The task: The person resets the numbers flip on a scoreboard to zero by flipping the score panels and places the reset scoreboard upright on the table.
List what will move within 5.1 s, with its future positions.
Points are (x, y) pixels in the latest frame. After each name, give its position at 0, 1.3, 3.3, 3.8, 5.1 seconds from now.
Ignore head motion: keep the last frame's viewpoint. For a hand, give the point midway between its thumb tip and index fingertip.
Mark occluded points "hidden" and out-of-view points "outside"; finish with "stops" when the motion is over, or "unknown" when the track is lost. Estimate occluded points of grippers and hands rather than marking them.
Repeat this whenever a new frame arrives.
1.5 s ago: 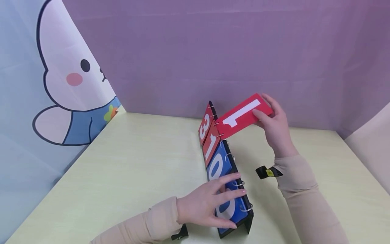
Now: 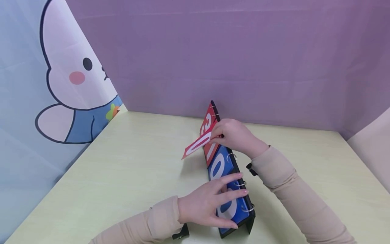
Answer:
left hand: (240, 210) (241, 210) (234, 158) (238, 176) (238, 176)
right hand: (209, 143) (242, 135) (242, 124) (249, 114) (217, 107)

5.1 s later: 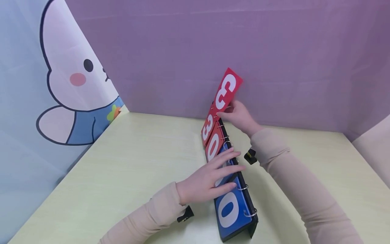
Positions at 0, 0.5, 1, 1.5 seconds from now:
right hand: (218, 107) (209, 115) (207, 120) (208, 123)

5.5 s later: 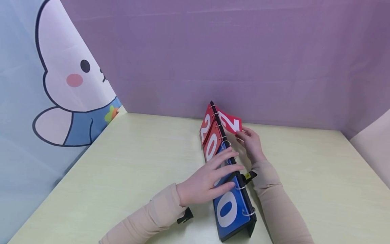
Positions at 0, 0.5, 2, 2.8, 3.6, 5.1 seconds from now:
right hand: (238, 128) (243, 124) (219, 102) (206, 118) (211, 111) (232, 130)

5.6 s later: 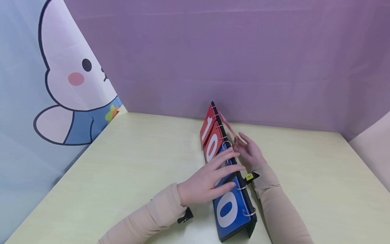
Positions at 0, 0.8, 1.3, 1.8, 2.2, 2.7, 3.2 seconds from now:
right hand: (237, 132) (235, 132) (236, 132) (239, 129) (248, 118) (249, 96) (231, 89)

